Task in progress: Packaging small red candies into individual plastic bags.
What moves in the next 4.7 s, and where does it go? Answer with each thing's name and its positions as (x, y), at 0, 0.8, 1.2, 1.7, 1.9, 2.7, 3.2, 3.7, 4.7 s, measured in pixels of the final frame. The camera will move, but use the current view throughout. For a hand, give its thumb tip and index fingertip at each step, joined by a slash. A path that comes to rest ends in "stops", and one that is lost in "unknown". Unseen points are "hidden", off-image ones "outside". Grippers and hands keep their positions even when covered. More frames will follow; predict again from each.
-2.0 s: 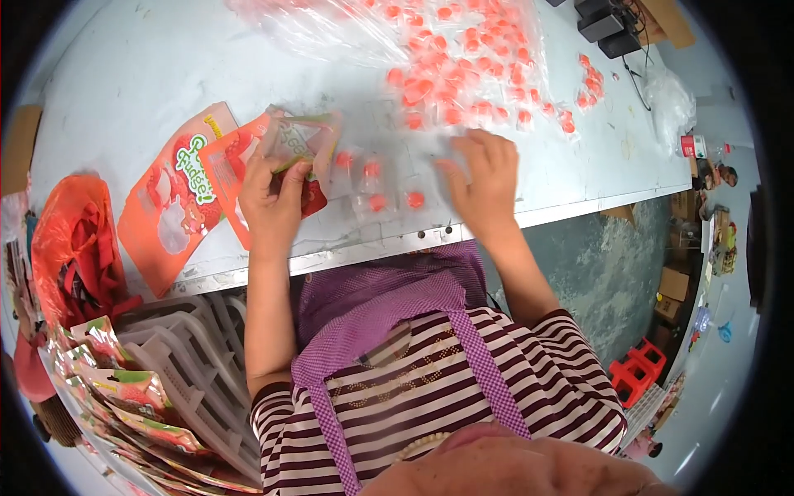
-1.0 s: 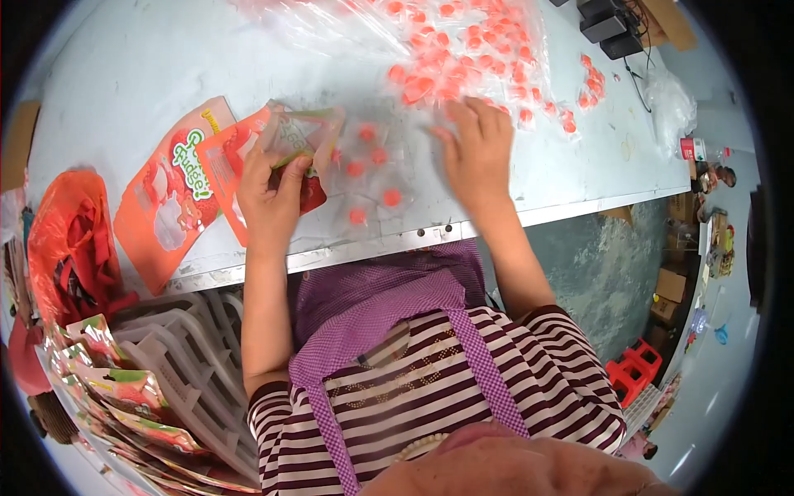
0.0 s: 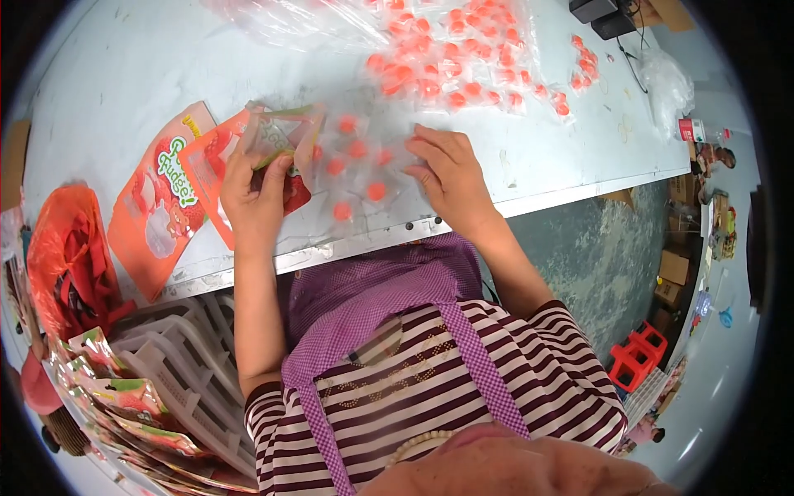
bunch of wrapped red candies: (354, 165) (354, 165) (354, 165) (354, 165) (354, 165) (354, 165) (354, 165) (354, 165) (367, 155)
right hand: (416, 167)/(416, 141) (444, 149)/(434, 133) (450, 150)/(444, 127) (486, 128)/(497, 116) (471, 144)/(479, 127) (456, 102)/(457, 72) (436, 125)/(439, 99) (423, 134)/(424, 105) (395, 134)/(392, 97)

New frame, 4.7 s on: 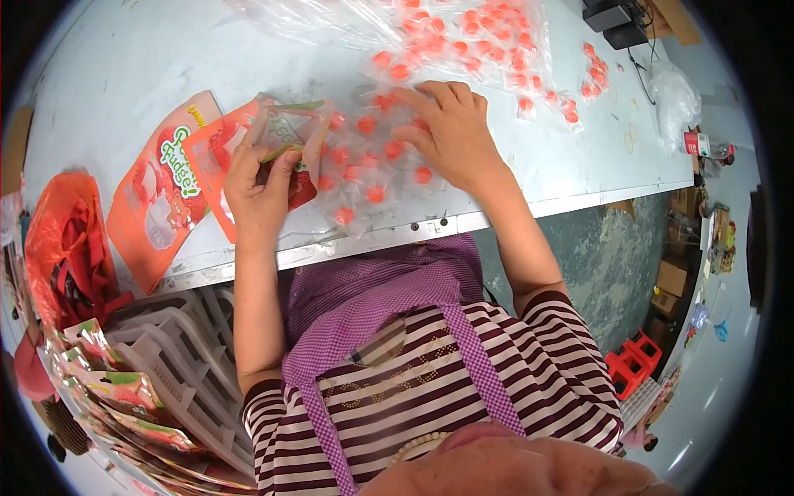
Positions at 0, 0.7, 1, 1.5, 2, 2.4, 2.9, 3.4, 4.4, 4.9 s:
orange printed candy pouch: (257, 154) (258, 155) (258, 153) (242, 146) (248, 149) (248, 151) (250, 151) stops
left hand: (288, 154)/(279, 155) (294, 156)/(283, 154) (292, 156)/(281, 154) (248, 152)/(245, 153) (259, 149)/(253, 151) (265, 149)/(261, 149) (272, 149)/(266, 152) (276, 148)/(269, 151) stops
right hand: (404, 133)/(402, 96) (421, 99)/(410, 77) (438, 68)/(428, 52) (475, 117)/(463, 100) (450, 157)/(447, 131) (427, 174)/(431, 136) (420, 140)/(415, 114) (407, 142)/(388, 110) (377, 158)/(369, 123) (358, 173)/(370, 124)

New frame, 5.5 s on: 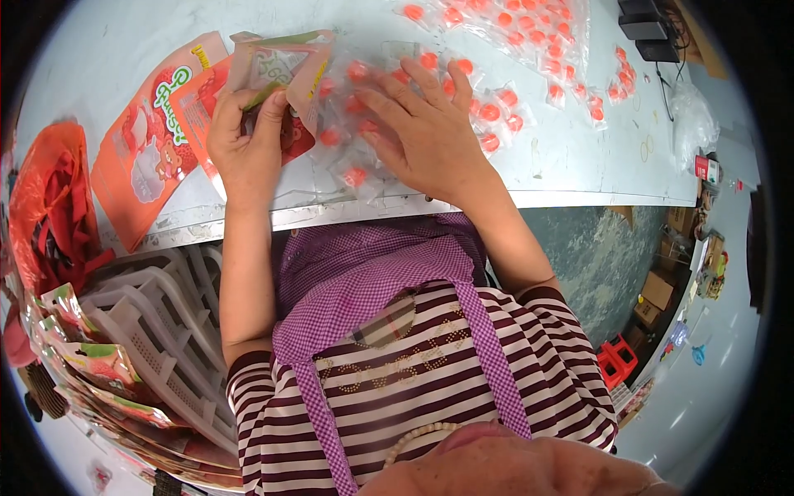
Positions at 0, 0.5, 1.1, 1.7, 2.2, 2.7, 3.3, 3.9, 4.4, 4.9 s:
orange printed candy pouch: (254, 99) (251, 98) (258, 95) (260, 98) (262, 98) (272, 99) (273, 111) (258, 103) (290, 103) (312, 130)
bunch of wrapped red candies: (397, 114) (414, 105) (414, 103) (401, 103) (402, 110) (427, 103) (385, 74) (368, 64) (372, 89) (373, 99)
left hand: (279, 97)/(271, 97) (273, 95)/(265, 95) (287, 97)/(279, 97) (296, 107)/(278, 88) (295, 103)/(291, 95) (317, 110)/(319, 105) (350, 116)/(351, 102) (342, 105)/(344, 99) (337, 104)/(336, 101) (339, 107)/(336, 100)
right hand: (372, 133)/(363, 94) (365, 219)/(349, 199) (448, 143)/(465, 69) (418, 154)/(404, 72) (418, 134)/(417, 107) (445, 97)/(453, 101) (372, 41)/(378, 41) (345, 51)/(355, 28) (382, 75)/(357, 53) (338, 204)/(347, 104)

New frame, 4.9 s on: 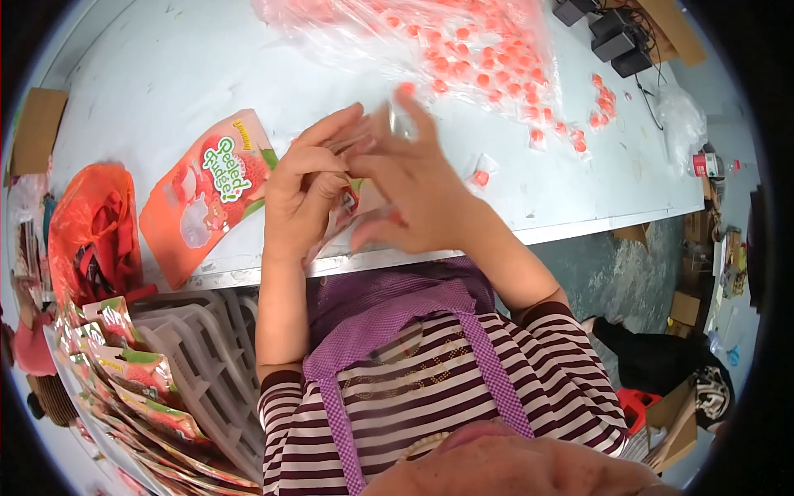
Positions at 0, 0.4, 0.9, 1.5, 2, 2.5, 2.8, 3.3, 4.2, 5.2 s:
orange printed candy pouch: (333, 192) (265, 185) (166, 268) (290, 204) (290, 209) (266, 213) (216, 239) (274, 209) (309, 257) (342, 298)
bunch of wrapped red candies: (380, 166) (381, 173) (360, 174) (385, 131) (328, 168) (268, 213) (216, 239) (266, 206) hidden (318, 310)
left hand: (351, 175)/(348, 170) (239, 197)/(230, 194) (133, 320)/(90, 255) (318, 207)/(322, 201) (321, 191)/(320, 187) (252, 234)/(248, 236) (201, 264)/(194, 272) (262, 223)/(265, 220) (347, 267)/(333, 256) (325, 329)/(321, 333)
right hand: (354, 247)/(357, 172) (454, 200)/(467, 135) (368, 213)/(357, 183) (396, 107)/(373, 115) (350, 159)/(332, 150) (383, 219)/(341, 160) (327, 229)/(299, 166) (331, 159)/(330, 142) (378, 314)/(344, 264) (412, 325)/(396, 272)

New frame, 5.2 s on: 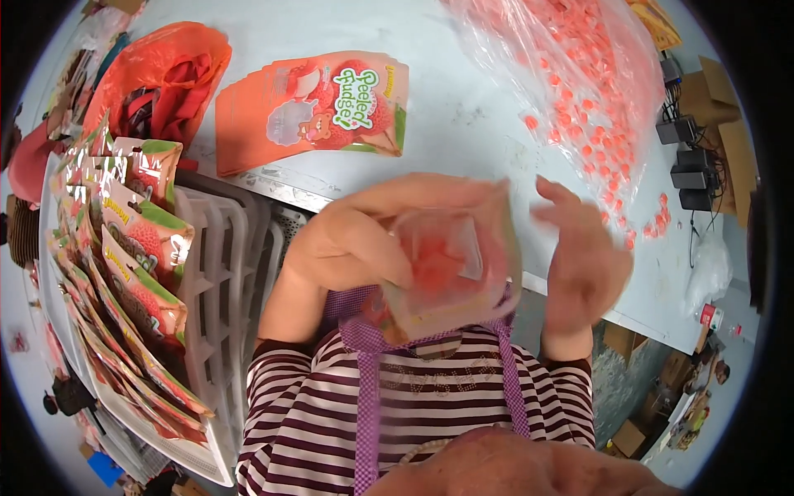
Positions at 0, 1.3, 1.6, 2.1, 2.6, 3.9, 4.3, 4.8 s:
orange printed candy pouch: (444, 263) (413, 176) (403, 231) (410, 282) (388, 277) (148, 425) hidden hidden
orange printed candy pouch: (313, 109) (313, 109) (313, 109) (313, 109) (313, 109) (293, 118) (336, 133) (349, 138)
left hand: (411, 285)/(404, 287) (371, 176)/(369, 160) (397, 239)/(392, 220) (392, 304)/(374, 304) (371, 326)/(377, 282) (117, 421)/(106, 412) (349, 318)/(333, 252) (377, 205)/(370, 167)
right hand: (503, 311)/(513, 261) (466, 143)/(468, 134) (462, 186)/(460, 155) (442, 233)/(421, 240) (472, 207)/(458, 195) (388, 155)/(376, 121) (388, 174)/(380, 141) (424, 107)/(418, 106)

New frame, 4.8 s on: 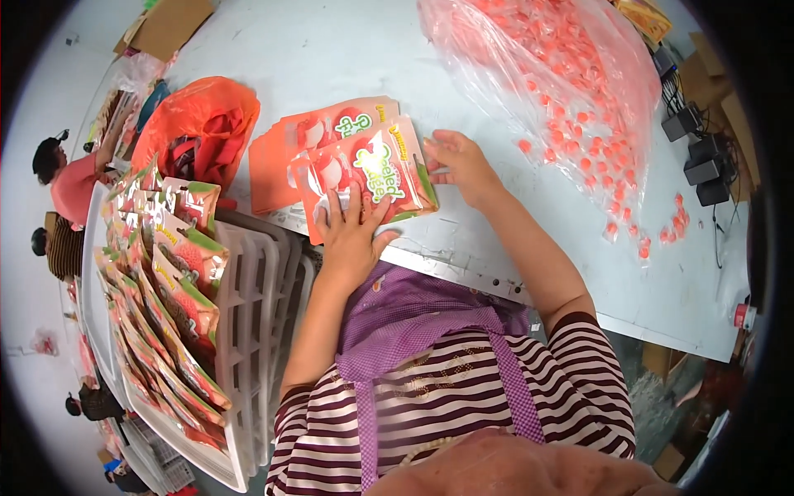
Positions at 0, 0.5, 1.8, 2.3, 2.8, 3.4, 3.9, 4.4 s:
left hand: (393, 235)/(385, 201) (402, 224)/(378, 200) (379, 199)/(376, 196) (383, 194)/(382, 186) stops
right hand: (426, 142)/(424, 142) (391, 192)/(401, 196) (548, 172)/(555, 160) (609, 267)/(615, 255) (609, 236)/(619, 230) (604, 223)/(612, 210) (592, 213)/(599, 199) (601, 207)/(616, 188)

